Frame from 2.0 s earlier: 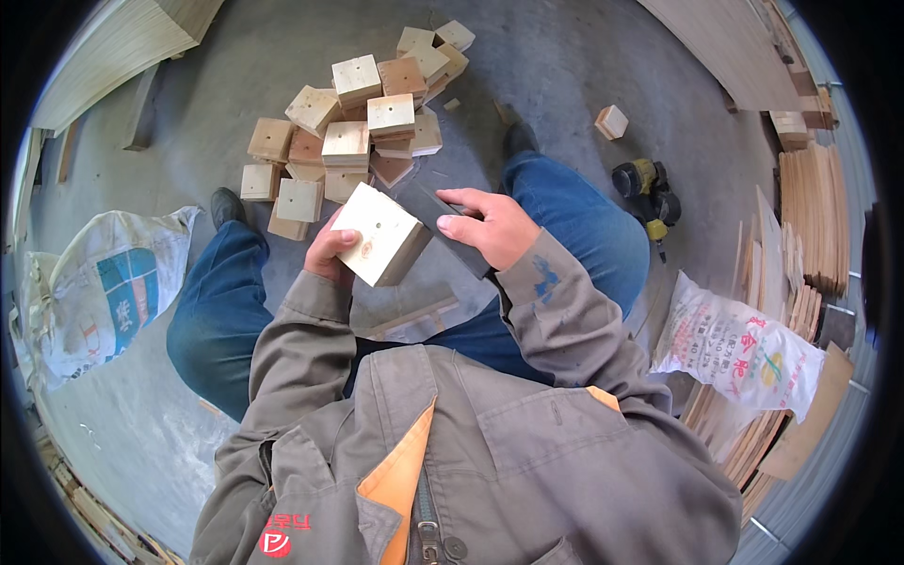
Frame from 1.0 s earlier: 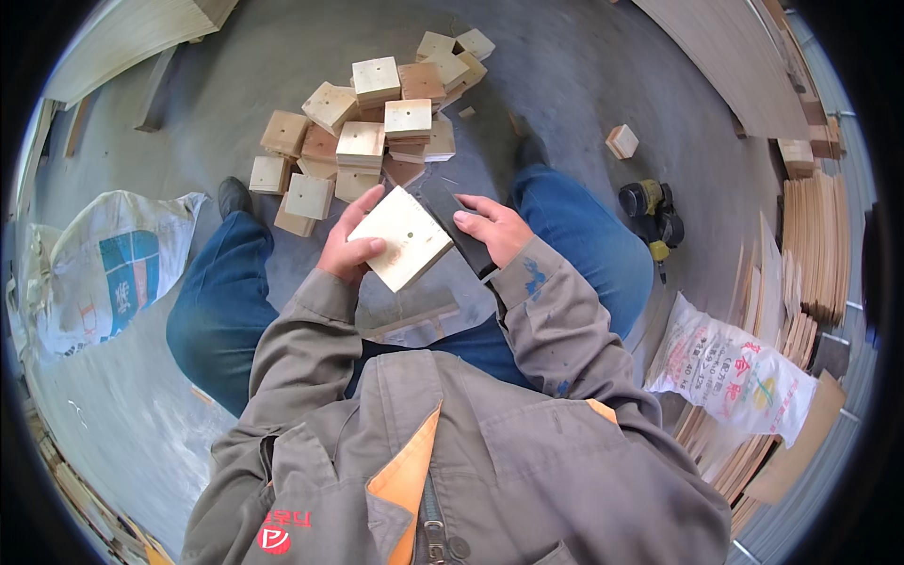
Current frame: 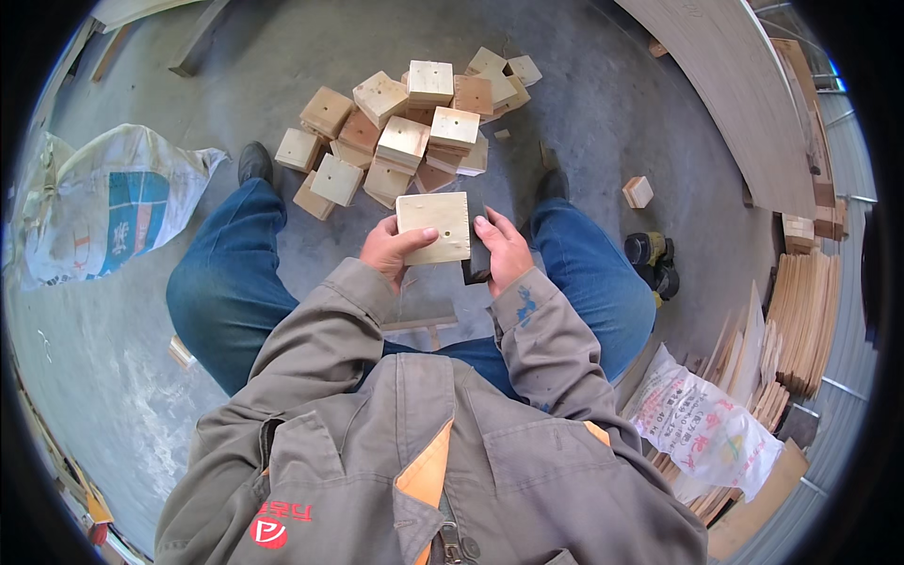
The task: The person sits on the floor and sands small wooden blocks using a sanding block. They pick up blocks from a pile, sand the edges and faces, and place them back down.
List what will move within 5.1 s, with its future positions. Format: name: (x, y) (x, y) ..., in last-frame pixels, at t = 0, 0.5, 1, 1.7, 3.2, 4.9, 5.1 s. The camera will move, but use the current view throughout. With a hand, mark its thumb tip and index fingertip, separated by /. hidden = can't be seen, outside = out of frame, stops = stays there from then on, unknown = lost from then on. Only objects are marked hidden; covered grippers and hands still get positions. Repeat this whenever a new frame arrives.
pale square plywood block: (434, 229) (419, 218) (419, 224) (425, 219) (417, 217) (423, 227) (418, 218)
dark gray sanding block: (477, 250) (466, 239) (462, 205) (480, 252) (465, 242) (468, 221) (464, 250)
left hand: (433, 232)/(430, 216) (420, 220)/(411, 215) stops
right hand: (479, 218)/(474, 207) (458, 261)/(482, 217) (454, 229)/(475, 186) (471, 260)/(492, 221) (453, 269)/(472, 224) (460, 239)/(480, 195) (454, 275)/(474, 230)

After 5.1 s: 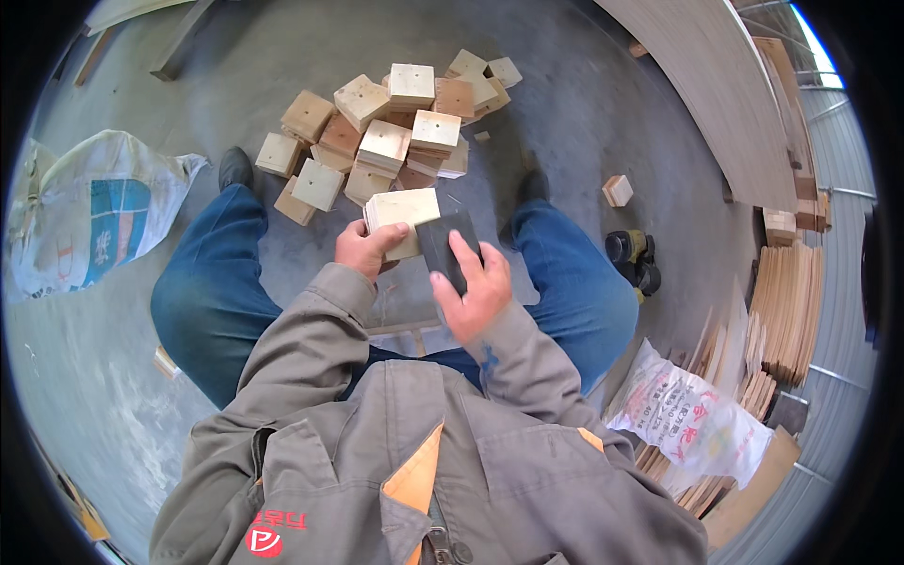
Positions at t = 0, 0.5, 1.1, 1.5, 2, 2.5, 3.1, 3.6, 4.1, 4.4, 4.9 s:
pale square plywood block: (401, 222) (402, 224) (414, 225) (394, 219) (411, 229) (422, 234) (415, 232) (409, 226) (384, 211) (413, 229) (392, 213)
dark gray sanding block: (448, 253) (448, 256) (483, 180) (448, 261) (455, 219) (466, 201) (460, 195) (458, 205) (444, 251) (457, 185) (460, 266)
left hand: (405, 229)/(391, 223) (400, 227)/(389, 222) (398, 226)/(405, 220) (382, 215)/(392, 212) (397, 227)/(403, 223) (408, 234)/(417, 225) (398, 231)/(410, 220) (386, 223)/(407, 208) (367, 212)/(384, 199) (390, 226)/(411, 212) (368, 212)/(387, 196)
right hand: (438, 278)/(457, 233) (437, 281)/(456, 235) (485, 172)/(490, 152) (448, 260)/(455, 228) (459, 218)/(465, 196) (471, 197)/(471, 176) (466, 190)/(467, 170) (465, 197)/(469, 181) (444, 255)/(458, 218) (458, 186)/(468, 161) (461, 268)/(471, 231)

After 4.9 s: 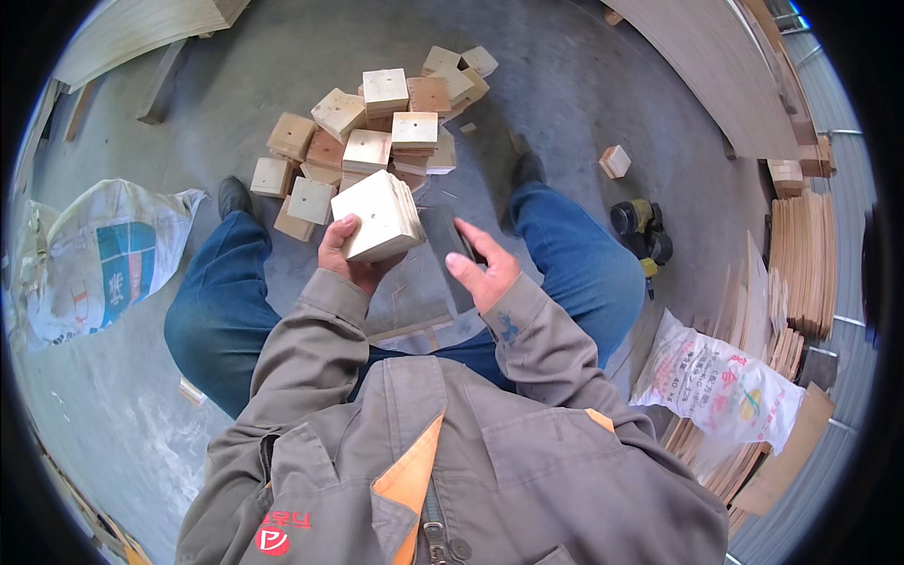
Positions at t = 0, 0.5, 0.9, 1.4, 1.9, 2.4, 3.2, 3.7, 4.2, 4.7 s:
pale square plywood block: (379, 216) (396, 222) (407, 235) (393, 215) (375, 210) (353, 206) (394, 230) (384, 230) (372, 225) (374, 227)
dark gray sanding block: (451, 258) (456, 211) (456, 211) (451, 214) (442, 219) (432, 226) (432, 184) (428, 213) (422, 254) (429, 263)
left hand: (352, 219)/(373, 201) (368, 225)/(393, 207) (389, 251)/(396, 203) (372, 233)/(359, 185) (335, 213)/(340, 182) (326, 206)/(340, 184) (378, 224)/(392, 206) (374, 220)/(386, 210) (364, 218)/(380, 211) (357, 215)/(377, 208)
right hand: (451, 261)/(458, 222) (453, 204)/(468, 182) (470, 198)/(457, 187) (466, 202)/(447, 193) (453, 210)/(441, 196) (437, 224)/(431, 198) (429, 187)/(444, 158) (426, 219)/(439, 179) (422, 262)/(434, 213) (427, 275)/(438, 224)

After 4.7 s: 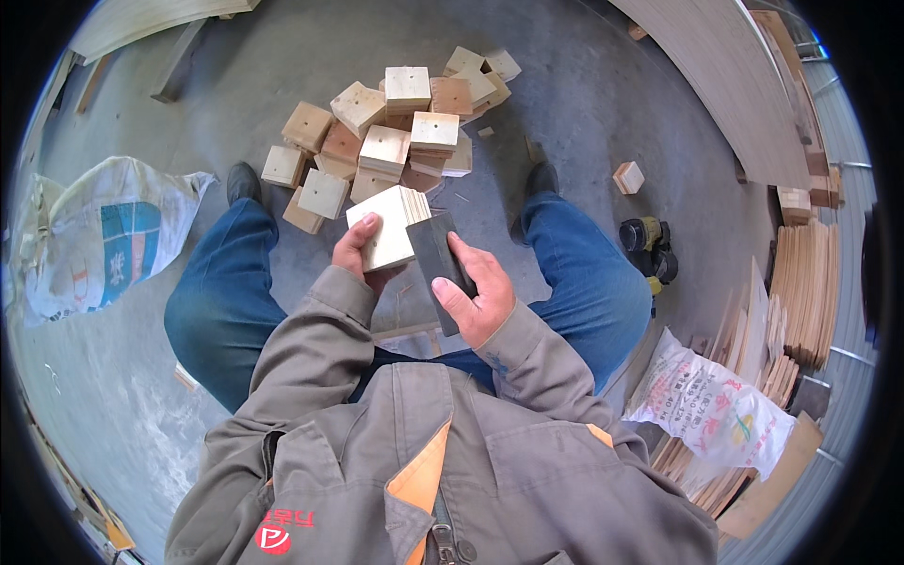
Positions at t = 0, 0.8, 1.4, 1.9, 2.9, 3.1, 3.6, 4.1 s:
pale square plywood block: (387, 227) (402, 235) (389, 228) (372, 212) (424, 235) (416, 226) (423, 227) (411, 220)
dark gray sanding block: (442, 270) (452, 214) (446, 246) (444, 278) (488, 192) (506, 213) (502, 222) (492, 220)
left hand: (370, 214)/(390, 207) (373, 221)/(404, 211) (360, 219)/(394, 204) (327, 204)/(369, 189) (421, 257)/(405, 193) (425, 256)/(388, 185) (427, 281)/(390, 190) (416, 269)/(387, 183)
right hand: (440, 282)/(454, 231) (448, 225)/(466, 183) (446, 261)/(464, 211) (445, 280)/(459, 240) (489, 192)/(504, 170) (504, 210)/(517, 191) (505, 222)/(518, 197) (495, 220)/(509, 197)

